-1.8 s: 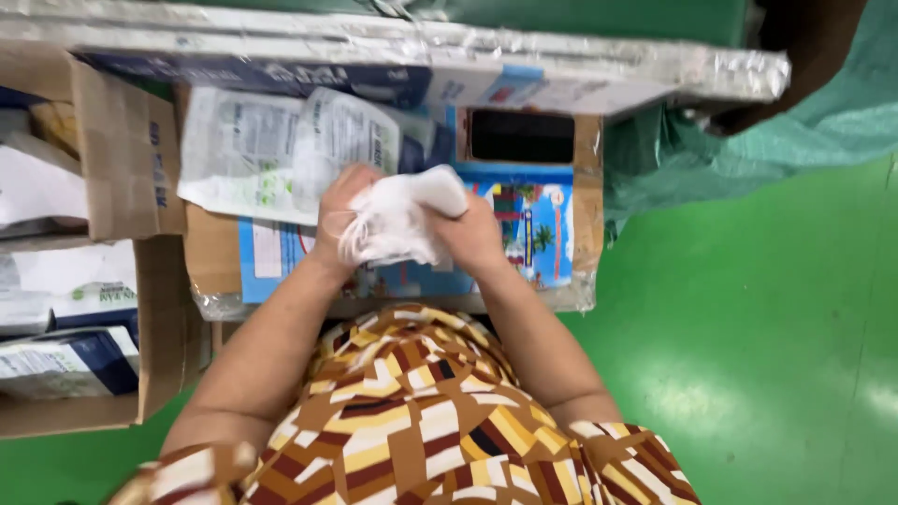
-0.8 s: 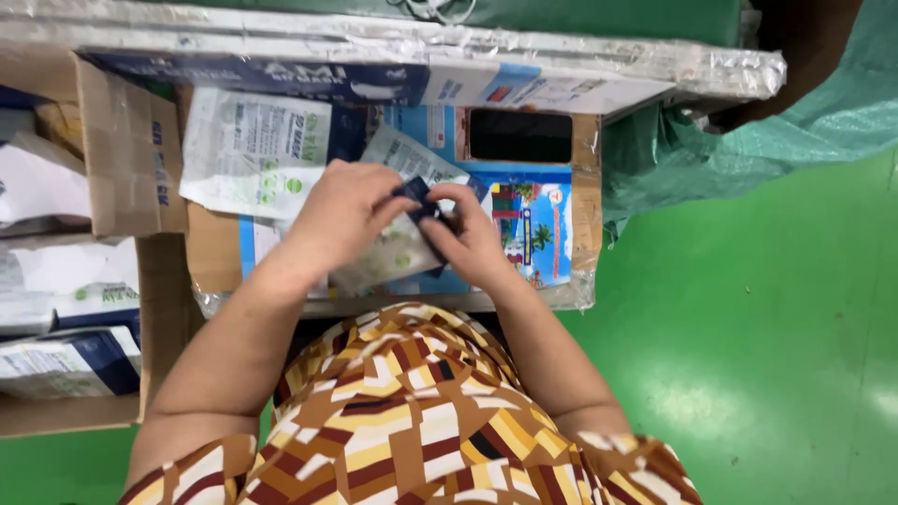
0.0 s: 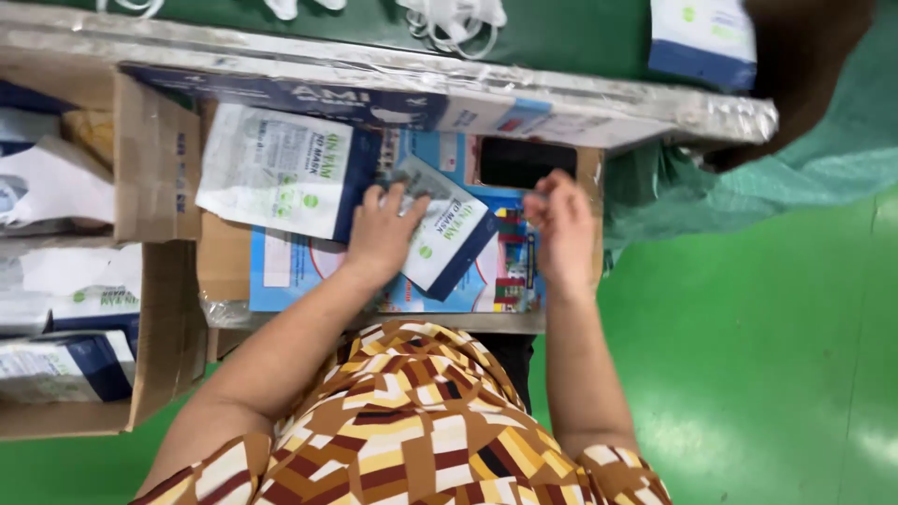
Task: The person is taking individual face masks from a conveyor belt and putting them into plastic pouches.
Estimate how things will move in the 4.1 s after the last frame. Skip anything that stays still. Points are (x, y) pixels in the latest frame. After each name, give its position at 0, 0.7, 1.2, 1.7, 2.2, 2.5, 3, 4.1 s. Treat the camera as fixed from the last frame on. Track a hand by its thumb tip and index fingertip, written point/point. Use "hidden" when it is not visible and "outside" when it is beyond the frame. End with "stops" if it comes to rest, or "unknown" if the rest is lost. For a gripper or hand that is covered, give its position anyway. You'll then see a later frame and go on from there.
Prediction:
white and navy mask pouch: (438, 227) (327, 169) (327, 169) (327, 169) (327, 169) (327, 169) (327, 169) (297, 163)
stack of white face masks: (452, 17) (452, 17) outside (406, 138) (427, 198) (438, 212) (444, 223) (607, 262)
left hand: (413, 223)/(424, 201) (389, 123)/(370, 64) outside (383, 174)/(383, 151) (397, 227)/(407, 204) (404, 246)/(411, 212) (419, 253)/(440, 182) (371, 192)/(355, 169)
right hand: (566, 190)/(559, 175) (507, 231)/(508, 223) (524, 220)/(526, 203) (505, 223)/(469, 201) (445, 237)/(457, 216) (460, 221)/(476, 185) (433, 248)/(456, 205) (514, 223)/(512, 221)

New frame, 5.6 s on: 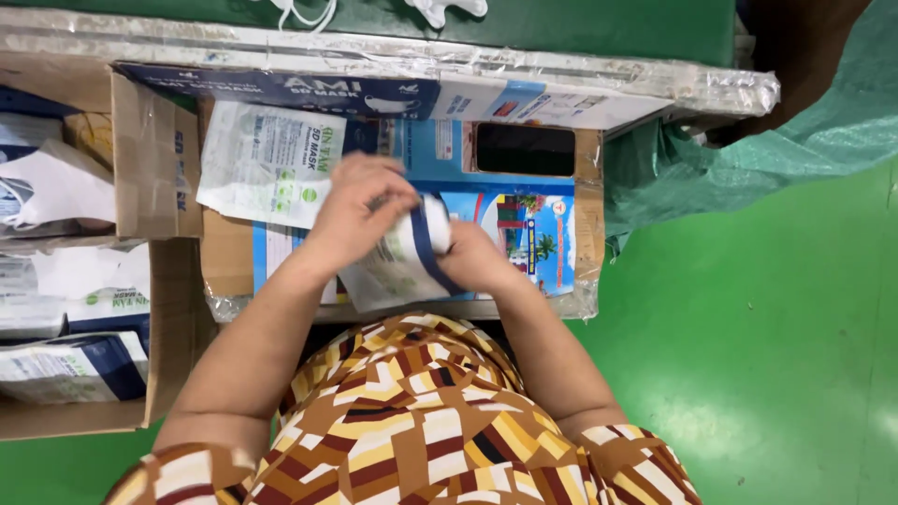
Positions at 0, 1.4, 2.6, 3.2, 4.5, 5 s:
white and navy mask pouch: (397, 260) outside hidden hidden hidden hidden
stack of white face masks: (446, 8) outside (424, 220) (561, 270) (404, 231) (430, 220)
white and navy mask pouch: (278, 161) (278, 161) (278, 161) (262, 167) (324, 173) (376, 228)
left hand: (407, 205)/(402, 181) (445, 19)/outside (412, 235)/(433, 167) (350, 190)/(340, 164) (386, 221)/(375, 215) (395, 201)/(382, 174)
right hand: (428, 255)/(416, 239) (528, 189)/(512, 175) (417, 252)/(427, 208) (487, 233)/(489, 236) (416, 223)/(416, 208) (414, 250)/(409, 240)

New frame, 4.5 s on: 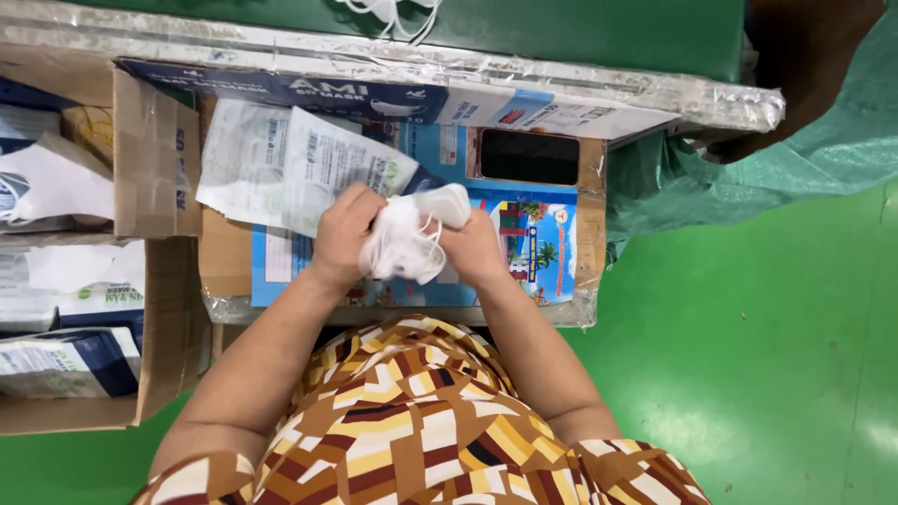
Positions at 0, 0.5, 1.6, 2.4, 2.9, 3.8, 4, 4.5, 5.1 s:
stack of white face masks: (414, 231) (439, 221) hidden hidden hidden hidden hidden hidden hidden
white and navy mask pouch: (351, 171) (394, 229) (411, 267) (709, 32) stops
stack of white face masks: (390, 11) (390, 11) (390, 11) outside (453, 158) (442, 233) (442, 223) (445, 230) (579, 273)
white and navy mask pouch: (250, 157) (250, 157) (250, 157) (250, 157) (250, 157) (250, 157) (250, 157) (250, 157) (276, 155)
left hand: (397, 220)/(386, 214) (409, 201)/(397, 173) (423, 242)/(418, 232) (471, 11)/outside (428, 177)/(445, 157) (420, 255)/(439, 178) (415, 237)/(443, 171) (419, 244)/(448, 200) (362, 191)/(350, 160)
right hand: (424, 224)/(425, 209) (421, 251)/(416, 240) (434, 246)/(433, 233) (500, 217)/(488, 207) (509, 181)/(522, 122) (433, 249)/(461, 189) (434, 243)/(446, 202) (441, 247)/(439, 232) (539, 216)/(516, 229)

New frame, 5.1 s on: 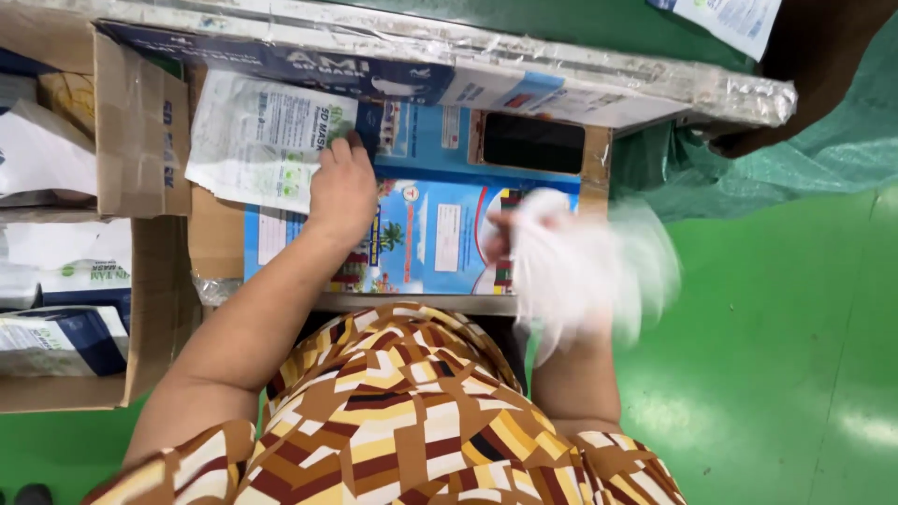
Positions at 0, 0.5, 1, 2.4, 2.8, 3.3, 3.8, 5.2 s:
stack of white face masks: (582, 267) (420, 227) (438, 192) hidden hidden hidden hidden hidden
white and navy mask pouch: (278, 140) (284, 146) (350, 184) (493, 114) outside stops
stack of white face masks: outside outside outside outside outside (403, 150) (407, 212) (482, 182)
white and navy mask pouch: hidden hidden (369, 177) (369, 177) (369, 177) (369, 177) (369, 177) (291, 142)
left hand: (362, 179)/(351, 147) (358, 161)/(346, 161) (414, 216)/(405, 211) (360, 75)/(343, 32) outside (379, 145)/(393, 120) (376, 231)/(390, 151) (376, 179)/(375, 167)
right hand: (543, 208)/(519, 221) (439, 243)/(439, 219) (427, 215)/(427, 207) (536, 155)/(515, 147) (471, 208)/(461, 199) (474, 189)/(481, 147) (429, 237)/(456, 176) (480, 205)/(486, 179)

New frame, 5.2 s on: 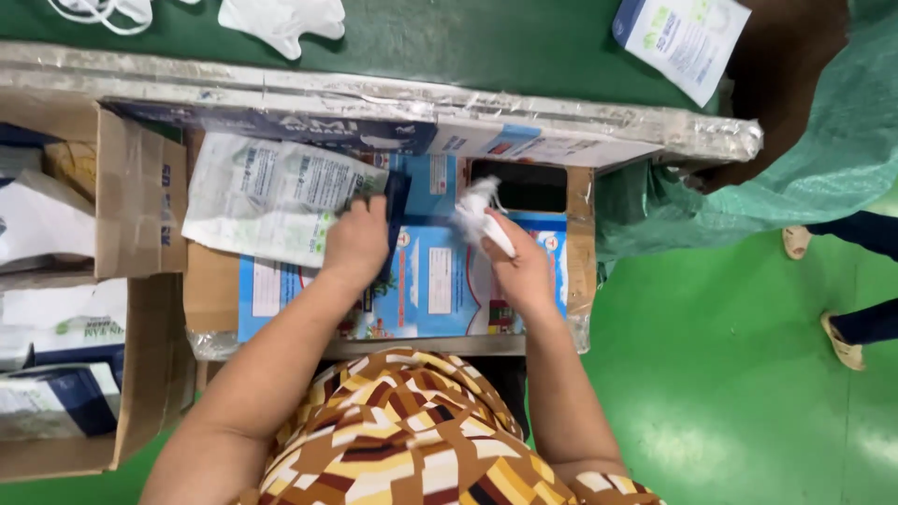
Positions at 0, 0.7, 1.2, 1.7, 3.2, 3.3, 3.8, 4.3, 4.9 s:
stack of white face masks: (481, 217) (442, 219) hidden hidden hidden hidden hidden hidden hidden
white and navy mask pouch: (297, 196) (355, 199) (400, 263) (424, 292) (731, 26) stops
stack of white face masks: (283, 20) (283, 20) (283, 20) (283, 20) (437, 233) (437, 241) (452, 249) (502, 213) (423, 235)
white and navy mask pouch: hidden (298, 195) (298, 195) (298, 195) (298, 195) (298, 195) (298, 195) (290, 195) (365, 194)
left hand: (378, 217)/(376, 205) (408, 245)/(405, 236) (387, 209)/(388, 207) (424, 265)/(424, 253) (406, 257)/(436, 193) (412, 254)/(439, 195) (424, 269)/(465, 226) (377, 224)/(375, 198) (380, 231)/(366, 235)
right hand: (480, 239)/(484, 215) (427, 239)/(427, 225) (414, 282)/(410, 257) (433, 264)/(427, 252) (435, 259)/(461, 205) (425, 274)/(468, 211) (438, 258)/(434, 248) (500, 234)/(499, 231) (425, 238)/(428, 227)

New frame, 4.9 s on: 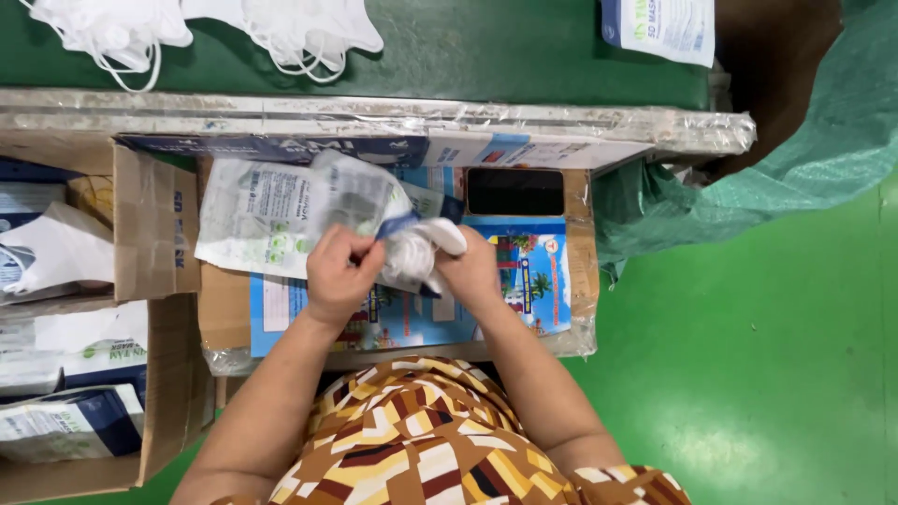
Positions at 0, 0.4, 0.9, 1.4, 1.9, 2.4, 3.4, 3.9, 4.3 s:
white and navy mask pouch: (362, 208) (385, 278) (406, 288) (394, 295) (570, 82) (672, 65) stops
white and navy mask pouch: hidden (402, 205) (402, 205) (402, 205) (402, 205) (402, 205) (402, 205) (293, 229) (300, 237)
stack of white face masks: (297, 28) (297, 28) (297, 28) (297, 28) (295, 23) (371, 61) (433, 248) (441, 262) (449, 235)
left hand: (381, 243)/(368, 248) (389, 233)/(384, 221) (412, 249)/(409, 232) (413, 268)/(399, 262) (323, 39)/outside (339, 91)/(347, 52) (420, 274)/(421, 208) (373, 256)/(383, 215) (358, 255)/(354, 231)
right hand: (426, 248)/(428, 238) (415, 285)/(405, 268) (430, 282)/(424, 276) (424, 270)/(418, 263) (472, 237)/(471, 217) (463, 225)/(468, 189) (431, 253)/(441, 229) (452, 262)/(447, 250) (464, 256)/(460, 229)

